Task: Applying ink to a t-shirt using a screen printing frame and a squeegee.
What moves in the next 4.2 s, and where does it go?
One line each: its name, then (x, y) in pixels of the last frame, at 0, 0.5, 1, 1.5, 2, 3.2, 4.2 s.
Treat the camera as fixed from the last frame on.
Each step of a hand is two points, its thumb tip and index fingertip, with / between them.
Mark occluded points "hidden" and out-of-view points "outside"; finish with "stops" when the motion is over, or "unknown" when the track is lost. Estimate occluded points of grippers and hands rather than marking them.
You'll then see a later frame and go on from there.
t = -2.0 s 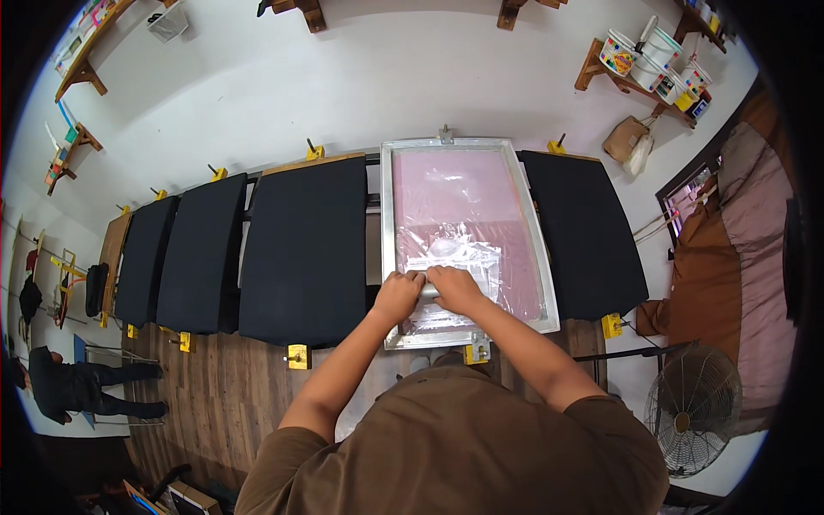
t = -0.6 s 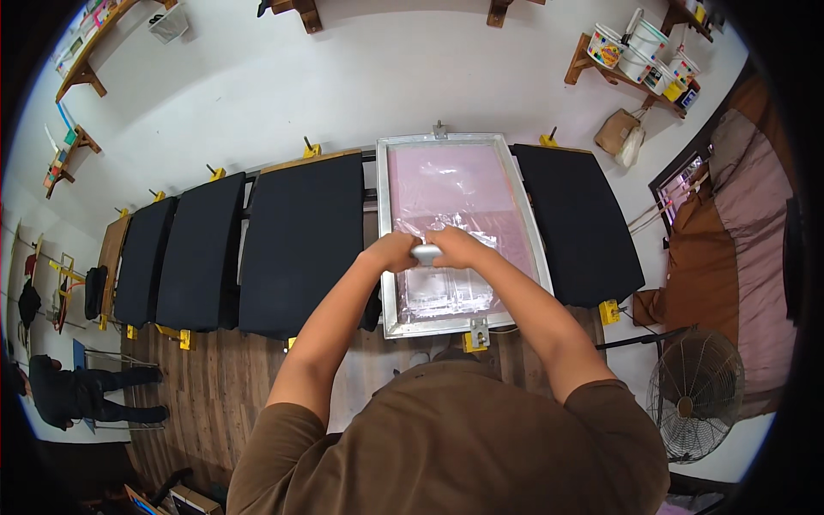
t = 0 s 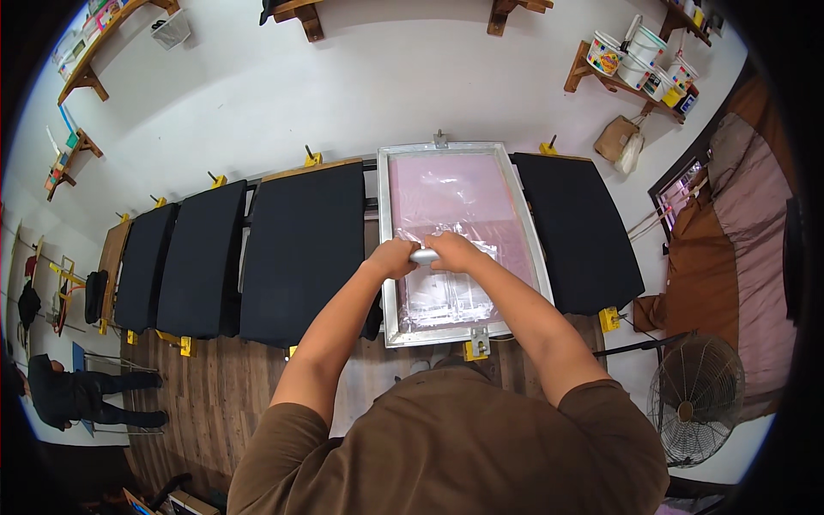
metal-handled squeegee: (424, 256) (425, 259) (427, 269) (428, 303) (432, 317) (429, 299) (424, 258)
left hand: (415, 267)/(414, 256) (419, 266)/(421, 255) (412, 274)/(414, 269) (415, 305)/(416, 298) (418, 320)/(417, 314) (416, 299)/(419, 296) (410, 263)/(413, 258)
right hand: (435, 265)/(431, 248) (435, 268)/(430, 251) (436, 276)/(437, 266) (441, 306)/(441, 301) (446, 318)/(443, 315) (442, 302)/(439, 294) (436, 264)/(434, 256)

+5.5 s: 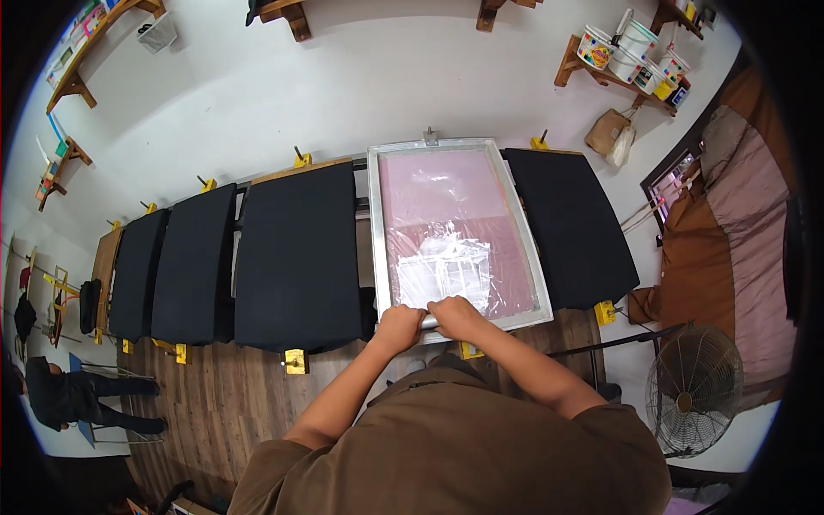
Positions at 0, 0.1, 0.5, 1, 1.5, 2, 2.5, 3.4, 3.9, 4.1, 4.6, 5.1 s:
metal-handled squeegee: (427, 321) (427, 321) (424, 293) (421, 272) (425, 311) (424, 303) (417, 262) (422, 297) (424, 318) (425, 320) (422, 311) (419, 268)
left hand: (418, 323)/(420, 320) (418, 323)/(419, 322) (411, 299)/(413, 296) (410, 278)/(413, 272) (414, 312)/(419, 304) (412, 306)/(412, 304) (403, 269)/(408, 265) (407, 301)/(409, 298) (410, 323)/(412, 320) (410, 323)/(413, 321) (407, 319)/(410, 314) (405, 277)/(409, 271)
right hand: (439, 324)/(436, 313) (439, 325)/(437, 314) (436, 301)/(435, 292) (433, 277)/(431, 269) (437, 315)/(433, 302) (435, 309)/(435, 300) (427, 269)/(426, 261) (432, 303)/(432, 292) (435, 323)/(433, 312) (435, 324)/(434, 313) (435, 315)/(433, 306) (431, 275)/(427, 266)

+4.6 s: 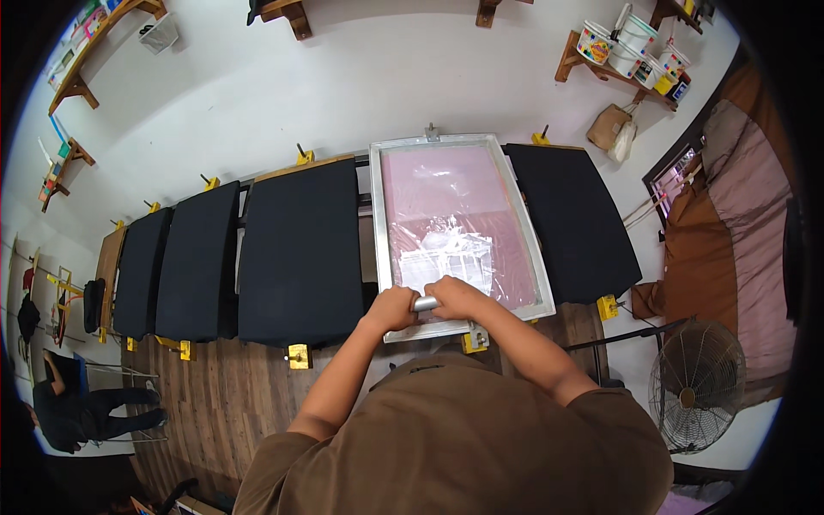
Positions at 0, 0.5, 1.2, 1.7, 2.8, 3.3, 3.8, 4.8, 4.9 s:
metal-handled squeegee: (425, 304) (421, 262) (424, 277) (428, 315) (418, 256) (422, 285) (424, 307) (417, 262) (418, 261)
left hand: (410, 312)/(413, 307) (408, 270)/(412, 265) (410, 281)/(419, 274) (416, 316)/(424, 301) (406, 264)/(410, 259) (408, 293)/(411, 288) (413, 315)/(412, 310) (404, 271)/(408, 264) (405, 271)/(409, 263)
right hand: (437, 309)/(436, 299) (433, 268)/(430, 259) (434, 281)/(430, 269) (442, 318)/(434, 304) (430, 262)/(427, 253) (432, 290)/(432, 280) (433, 313)/(436, 303) (429, 269)/(427, 259) (431, 267)/(427, 258)

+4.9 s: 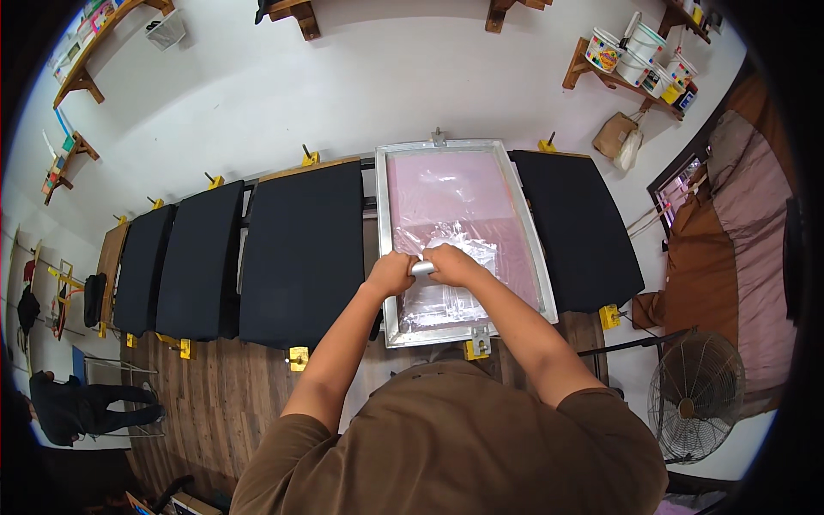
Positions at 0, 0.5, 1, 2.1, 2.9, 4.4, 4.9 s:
metal-handled squeegee: (422, 268) (426, 294) (430, 326) (422, 263) (429, 304) (424, 271) (429, 306)
left hand: (409, 277)/(413, 269) (413, 294)/(422, 286) (417, 329)/(427, 313) (408, 272)/(413, 265) (414, 309)/(418, 304) (410, 279)/(416, 273) (417, 313)/(425, 294)
right hand: (434, 274)/(431, 265) (437, 297)/(433, 284) (444, 331)/(438, 317) (433, 270)/(431, 261) (440, 310)/(439, 299) (434, 278)/(434, 269) (441, 307)/(436, 296)

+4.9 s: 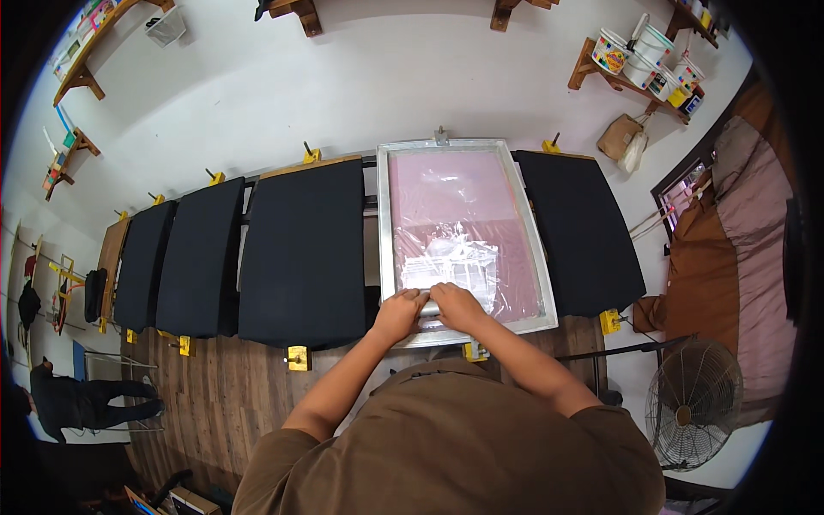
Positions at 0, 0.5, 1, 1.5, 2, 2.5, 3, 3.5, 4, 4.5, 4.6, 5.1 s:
metal-handled squeegee: (429, 306) (430, 331) (427, 267) (424, 263) (423, 270) (430, 297) (432, 313) (432, 326) (430, 340) stops
left hand: (416, 314)/(425, 295) (419, 333)/(428, 319) (413, 275)/(418, 269) (411, 272)/(416, 265) (411, 279)/(416, 273) (414, 305)/(419, 300) (416, 320)/(420, 315) (423, 335)/(424, 324) (424, 353)/(429, 326) (363, 327)/(349, 309) (315, 321)/(301, 312) (275, 325)/(256, 328)
right hand: (441, 308)/(436, 297) (445, 334)/(439, 322) (437, 274)/(436, 263) (433, 270)/(434, 259) (434, 277)/(435, 265) (439, 305)/(440, 293) (441, 320)/(443, 308) (440, 335)/(441, 319) (437, 352)/(437, 329) (490, 338)/(499, 345) (490, 344)/(495, 355) (480, 346)/(473, 357)

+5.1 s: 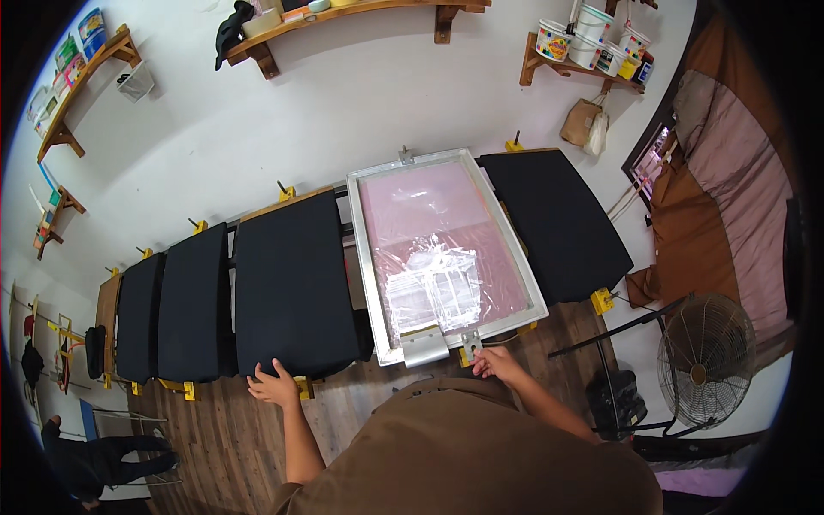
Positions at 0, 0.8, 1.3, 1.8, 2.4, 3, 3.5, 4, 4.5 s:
left hand: (274, 360)/(256, 366) (273, 363)/(261, 362) (274, 359)/(277, 367) (275, 359)/(284, 371) (277, 357)/(283, 371) (280, 360)/(285, 372) (276, 361)/(283, 375) (273, 364)/(277, 373) (278, 361)/(277, 367)

